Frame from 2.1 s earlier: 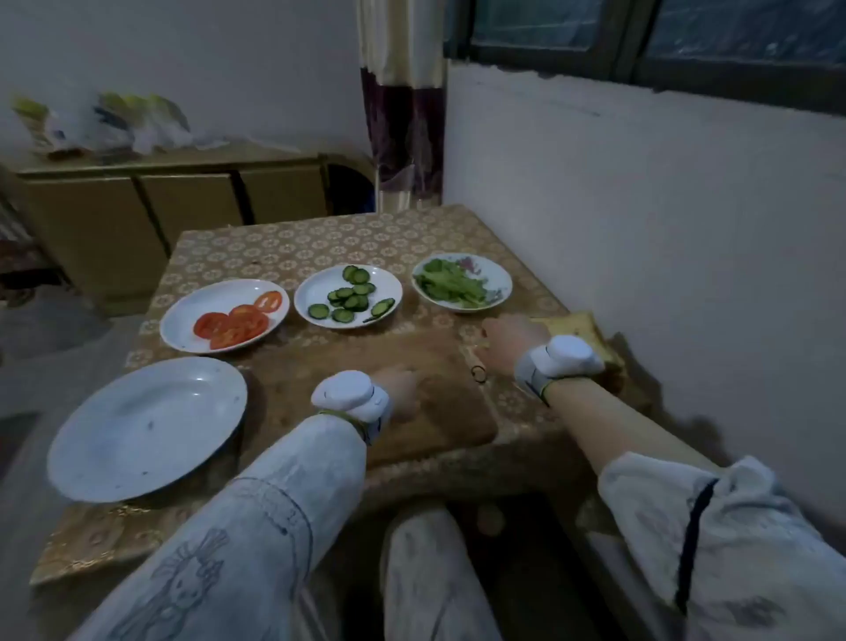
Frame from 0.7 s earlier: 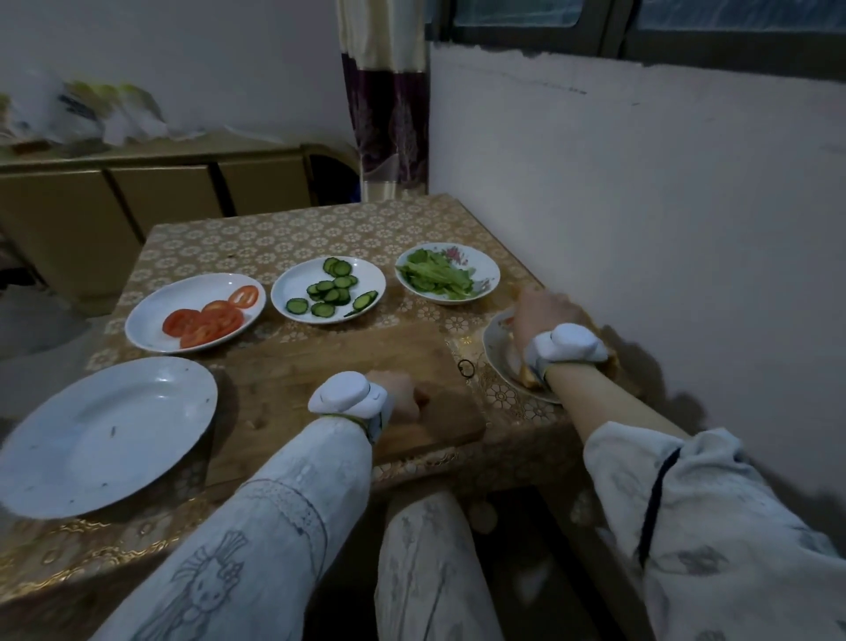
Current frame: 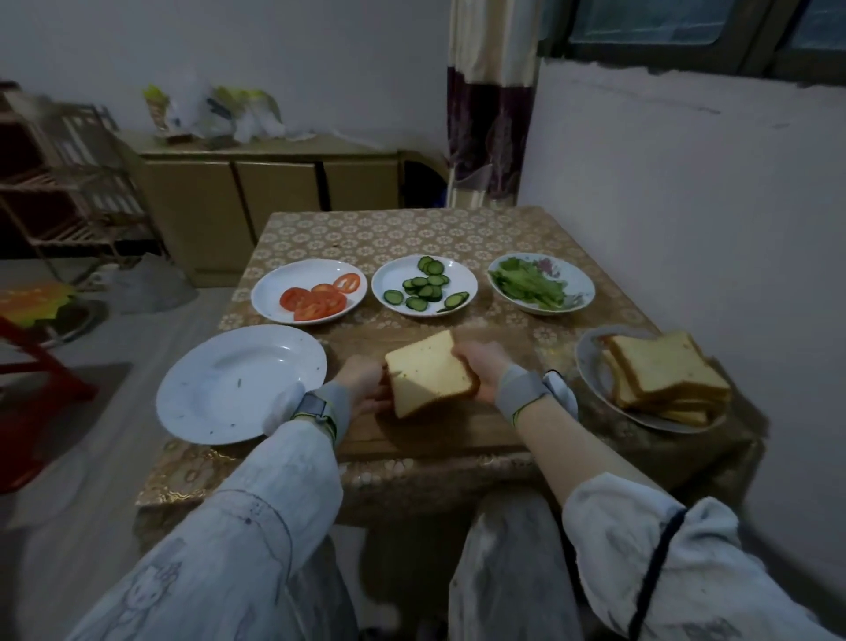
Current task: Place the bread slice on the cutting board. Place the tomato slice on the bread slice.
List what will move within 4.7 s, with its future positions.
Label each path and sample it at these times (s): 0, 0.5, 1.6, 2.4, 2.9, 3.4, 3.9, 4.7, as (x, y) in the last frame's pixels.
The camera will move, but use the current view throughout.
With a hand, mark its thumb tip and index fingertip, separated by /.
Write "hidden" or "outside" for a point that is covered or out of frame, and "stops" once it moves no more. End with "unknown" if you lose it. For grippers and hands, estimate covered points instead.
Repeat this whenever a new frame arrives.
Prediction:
square white bread slice: (430, 374) (430, 383) (428, 396) stops
single tomato slice: (308, 305) (308, 305) (308, 305) (299, 303) (300, 290) (393, 326) (409, 362) (407, 367)
pair of tomato slices: (326, 300) (326, 300) (326, 300) (319, 298) (334, 287) (421, 318) (455, 341) (439, 370)
left hand: (385, 368)/(400, 367) (387, 372)/(397, 381) (306, 309)/(297, 296) (290, 299)/(290, 311) (289, 276)/(293, 280) (387, 308)/(396, 312) (400, 343)/(404, 349) (395, 358)/(392, 340)
right hand: (450, 356)/(458, 357) (454, 352)/(467, 366) (329, 308)/(329, 297) (329, 294)/(326, 294) (342, 277)/(334, 273) (421, 300)/(413, 303) (456, 327)/(446, 328) (431, 362)/(428, 358)

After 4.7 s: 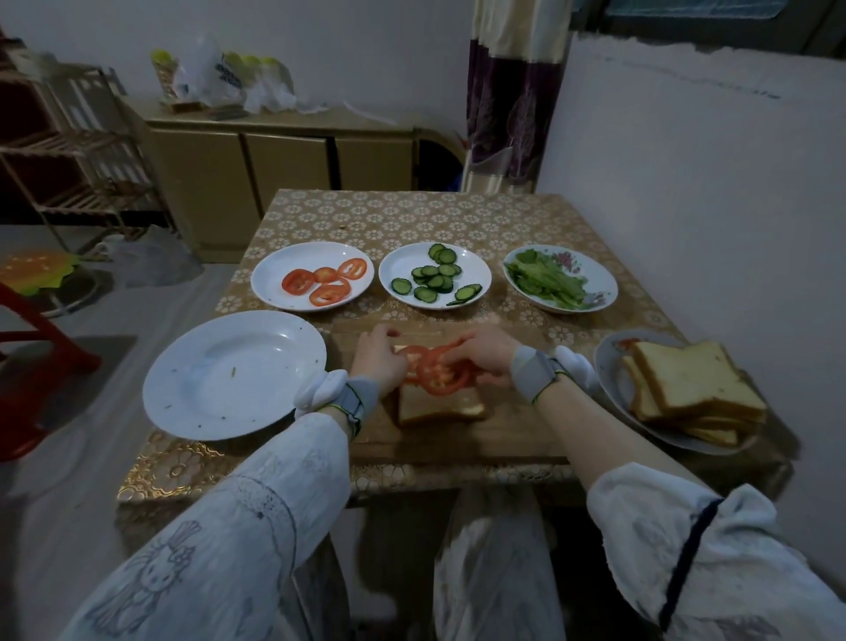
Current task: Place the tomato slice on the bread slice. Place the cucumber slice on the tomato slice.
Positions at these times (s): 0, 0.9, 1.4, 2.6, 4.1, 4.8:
pair of tomato slices: (447, 370) (443, 391) stops
small bunch of cucumber slices: (423, 275) (423, 275) (423, 275) (410, 294) (417, 359) (400, 367)
larger bunch of cucumber slices: (440, 282) (440, 282) (440, 282) (422, 295) (455, 340) (443, 347)
left hand: (400, 354)/(398, 334) (399, 311)/(396, 307) (427, 264)/(424, 256) (407, 285)/(410, 279) (432, 349)/(419, 356) (421, 351)/(395, 364)
right hand: (440, 361)/(436, 356) (467, 309)/(466, 313) (435, 282)/(454, 290) (423, 292)/(429, 285) (446, 340)/(452, 347) (433, 349)/(459, 350)

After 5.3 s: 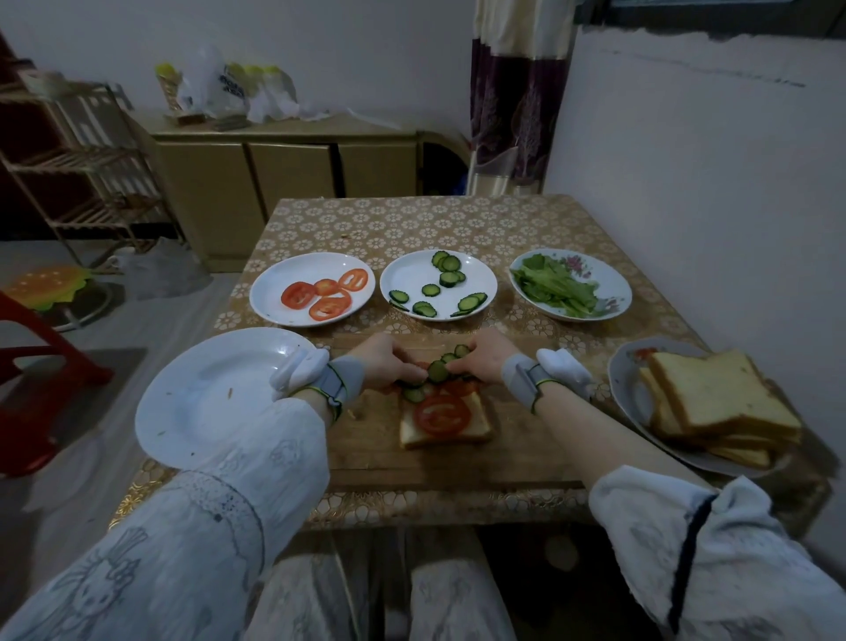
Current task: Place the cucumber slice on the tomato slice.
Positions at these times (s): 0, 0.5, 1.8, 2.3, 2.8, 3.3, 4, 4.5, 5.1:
larger bunch of cucumber slices: (449, 363) (450, 371) (457, 375) (451, 380) (459, 376) (453, 378) (456, 381) (451, 392) (443, 392)
left hand: (426, 370)/(417, 366) (432, 379)/(425, 373) (425, 379)/(424, 374) (413, 386)/(413, 385) (414, 387)/(405, 383) (412, 392)/(404, 389) (382, 373)/(390, 383) (374, 393)/(390, 392) (377, 392)/(392, 393)
right hand: (447, 365)/(476, 362) (464, 365)/(474, 367) (472, 372)/(475, 375) (456, 383)/(459, 381) (477, 361)/(478, 366) (462, 377)/(465, 379) (480, 362)/(469, 363) (453, 399)/(447, 392) (449, 397)/(437, 391)

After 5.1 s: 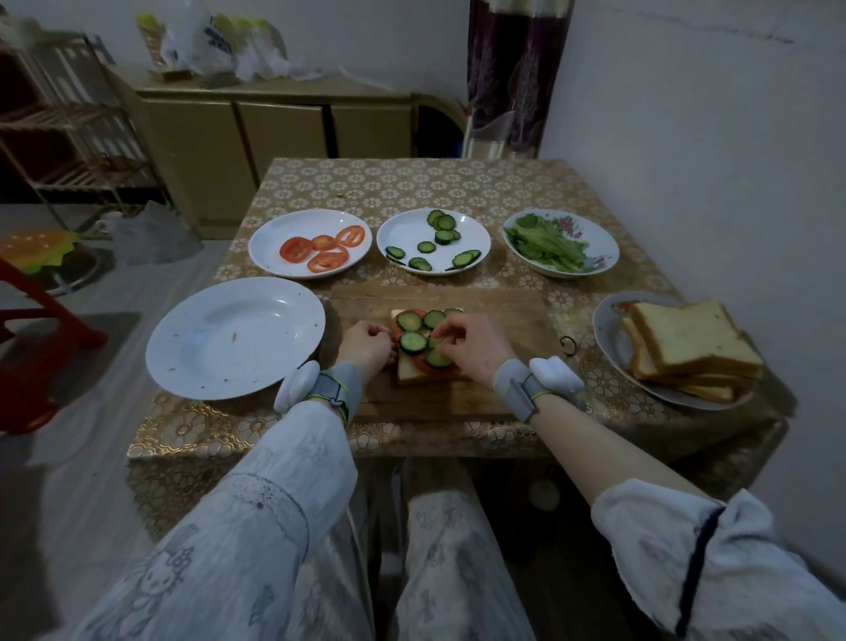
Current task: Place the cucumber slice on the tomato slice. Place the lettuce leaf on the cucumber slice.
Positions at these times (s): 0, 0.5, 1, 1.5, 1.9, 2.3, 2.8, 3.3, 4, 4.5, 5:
narrow lettuce leaf: (538, 242) (538, 242) (538, 242) (542, 235) (557, 232) (560, 225) (533, 192) (460, 255) (431, 327) stops
broad lettuce leaf: (554, 241) (554, 241) (554, 241) (558, 232) (578, 205) (590, 208) (557, 216) (496, 277) (483, 333) stops
left hand: (375, 337)/(390, 337) (408, 295)/(407, 290) (514, 247)/(520, 239) (519, 247)/(527, 259) (536, 233)/(551, 227) (545, 228)/(546, 233) (504, 190)/(499, 192) (441, 249)/(433, 250) (421, 334)/(422, 322) (424, 334)/(441, 316) (434, 343)/(442, 325)
right hand: (443, 340)/(432, 335) (489, 295)/(485, 300) (568, 242)/(571, 257) (579, 236)/(573, 247) (605, 203)/(596, 201) (604, 210)/(601, 206) (577, 186)/(556, 186) (467, 219)/(477, 240) (455, 309)/(484, 306) (456, 310)/(453, 308) (455, 309)/(473, 313)

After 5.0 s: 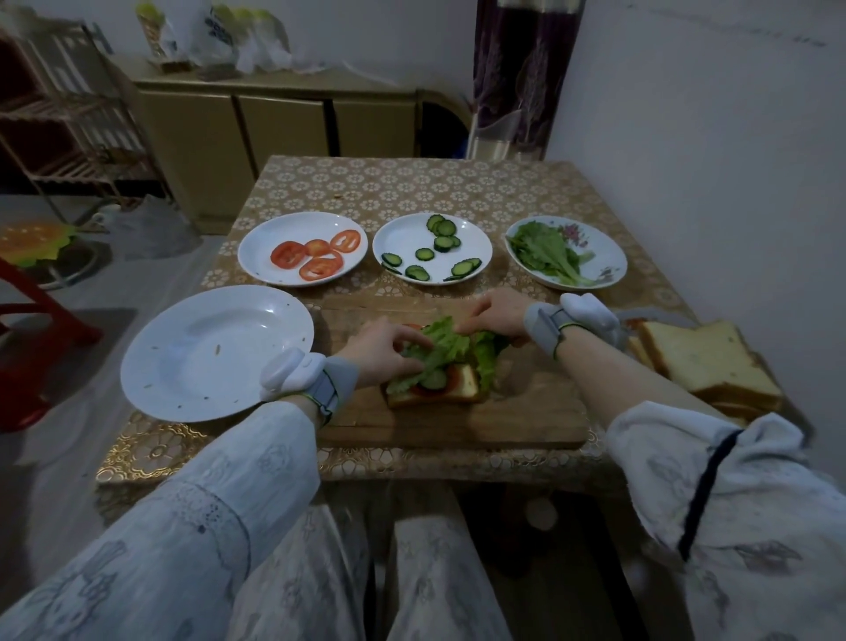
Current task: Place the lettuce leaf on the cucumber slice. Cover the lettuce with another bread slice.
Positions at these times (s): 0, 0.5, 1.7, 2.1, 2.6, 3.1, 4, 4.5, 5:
broad lettuce leaf: (481, 352) (493, 284) (442, 340) (435, 350) stops
white bread slice with indented edges: (706, 359) (706, 359) (706, 359) (706, 359) (706, 359) (706, 359) (725, 361) (729, 360) (732, 357)
left hand: (428, 363)/(437, 343) (482, 319)/(463, 285) (410, 295)/(410, 302) (407, 308)/(409, 318) (423, 322)/(412, 323) (427, 302)/(404, 302) (640, 344)/(640, 330) (666, 351)/(681, 344) (684, 341)/(679, 329)
right hand: (451, 326)/(470, 329) (494, 226)/(497, 268) (453, 328)/(460, 349) (448, 350)/(465, 363) (453, 372)/(475, 398) (463, 368)/(494, 393) (742, 356)/(760, 373) (743, 353)/(764, 367) (741, 340)/(748, 355)

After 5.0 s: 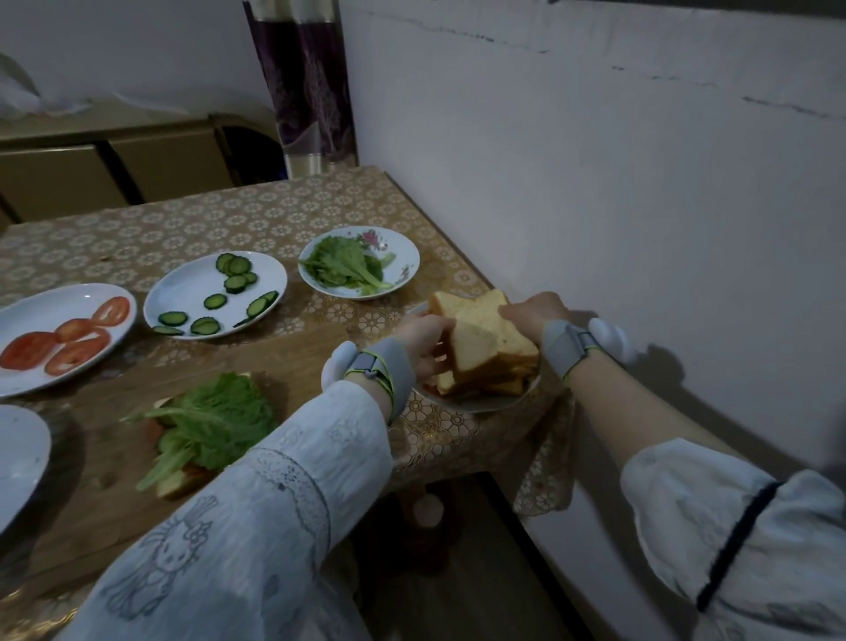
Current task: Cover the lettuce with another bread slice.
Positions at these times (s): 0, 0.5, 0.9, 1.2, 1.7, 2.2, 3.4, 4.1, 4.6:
square white bread slice: (190, 472) (190, 472) (190, 472) (190, 472) (190, 472) (190, 472) (198, 472) (199, 469) (27, 481)
broad lettuce leaf: (219, 419) (219, 419) (219, 419) (219, 419) (219, 419) (219, 419) (247, 457) (246, 454) (94, 459)
white bread slice with indented edges: (484, 333) (359, 330) (200, 400) (190, 421) (190, 429) (185, 433) (191, 428) (192, 421) (2, 428)
left hand: (454, 327)/(456, 314) (334, 323)/(340, 323) (170, 386)/(174, 378) (154, 405)/(153, 401) (156, 423)/(155, 425) (156, 417)/(155, 431) (171, 423)/(173, 426) (164, 422)/(164, 421) outside
right hand: (501, 311)/(514, 320) (395, 299)/(411, 309) (249, 369)/(257, 378) (239, 387)/(265, 383) (237, 391)/(259, 385) (233, 390)/(254, 419) (240, 389)/(271, 381) (235, 393)/(258, 385) (67, 389)/(112, 374)

